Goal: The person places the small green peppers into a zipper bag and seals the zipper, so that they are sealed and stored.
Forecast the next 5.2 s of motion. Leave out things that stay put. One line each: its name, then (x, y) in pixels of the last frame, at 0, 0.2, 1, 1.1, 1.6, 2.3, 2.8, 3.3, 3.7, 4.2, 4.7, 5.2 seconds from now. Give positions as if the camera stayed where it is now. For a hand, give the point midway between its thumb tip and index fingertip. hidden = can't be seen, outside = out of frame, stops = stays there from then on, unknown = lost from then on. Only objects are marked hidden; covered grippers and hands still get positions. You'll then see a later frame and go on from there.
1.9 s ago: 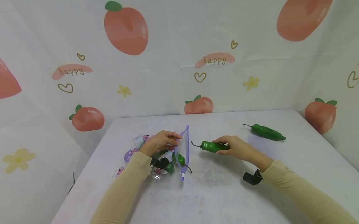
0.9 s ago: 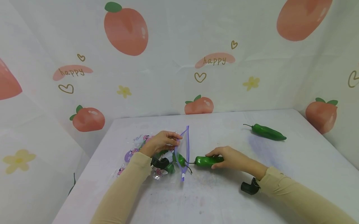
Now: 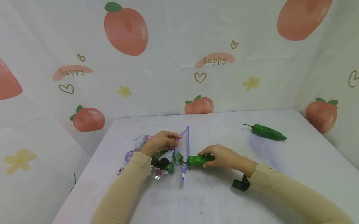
small green pepper: (201, 161) (199, 160) (195, 160) (195, 161) (192, 161) (189, 161) (184, 161) (180, 163) (178, 164) stops
right hand: (199, 162) (198, 162) (197, 162) (197, 163) (194, 164) (192, 165) (189, 163) (185, 166) stops

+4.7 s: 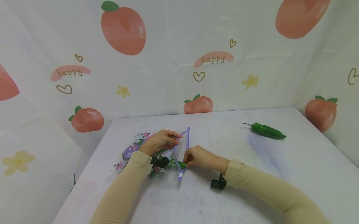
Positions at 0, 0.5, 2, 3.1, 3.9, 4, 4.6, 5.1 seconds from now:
right hand: (184, 167) (184, 167) (220, 124) (259, 123) (267, 130) (267, 131) (269, 130) (268, 127)

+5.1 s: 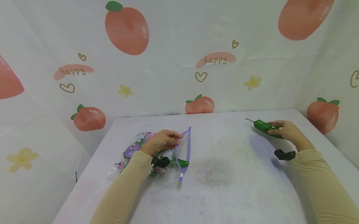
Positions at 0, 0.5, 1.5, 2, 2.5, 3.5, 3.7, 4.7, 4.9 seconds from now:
small green pepper: (268, 129) (263, 128) (246, 130) (235, 136) (227, 141) (212, 154) (209, 156) (200, 161) (198, 161)
right hand: (269, 128) (264, 127) (245, 129) (235, 135) (227, 141) (211, 154) (209, 156) (200, 161) (199, 163)

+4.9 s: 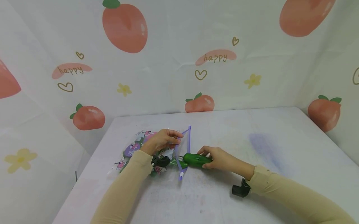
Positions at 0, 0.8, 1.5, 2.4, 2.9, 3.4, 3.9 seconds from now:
small green pepper: (197, 161) (192, 161) (186, 159) (182, 158) (180, 158) stops
right hand: (199, 162) (195, 165) (190, 163) (186, 163) (184, 163) (182, 162) (182, 161)

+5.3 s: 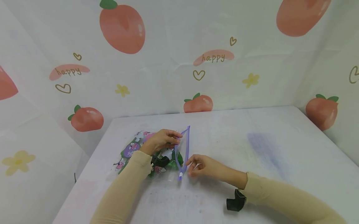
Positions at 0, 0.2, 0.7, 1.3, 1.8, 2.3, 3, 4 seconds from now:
left hand: (179, 140) (179, 140) (179, 140) (178, 144) (185, 186) (185, 179) (186, 175) (184, 177)
right hand: (186, 171) (185, 181) (180, 177) (185, 170) (187, 166) (187, 167) (187, 167) (186, 152)

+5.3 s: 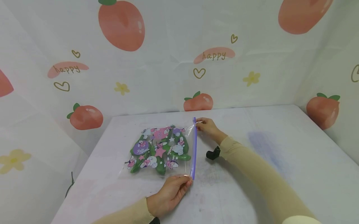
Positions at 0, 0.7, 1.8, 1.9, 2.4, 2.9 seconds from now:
clear printed zipper bag with purple seal: (160, 150) (161, 150) (170, 149) (175, 148) (188, 146) (192, 146)
left hand: (189, 179) (192, 179) (143, 122) (141, 121) (146, 132) (149, 138)
right hand: (194, 124) (193, 124) (202, 132) (205, 131) (219, 130) (222, 131)

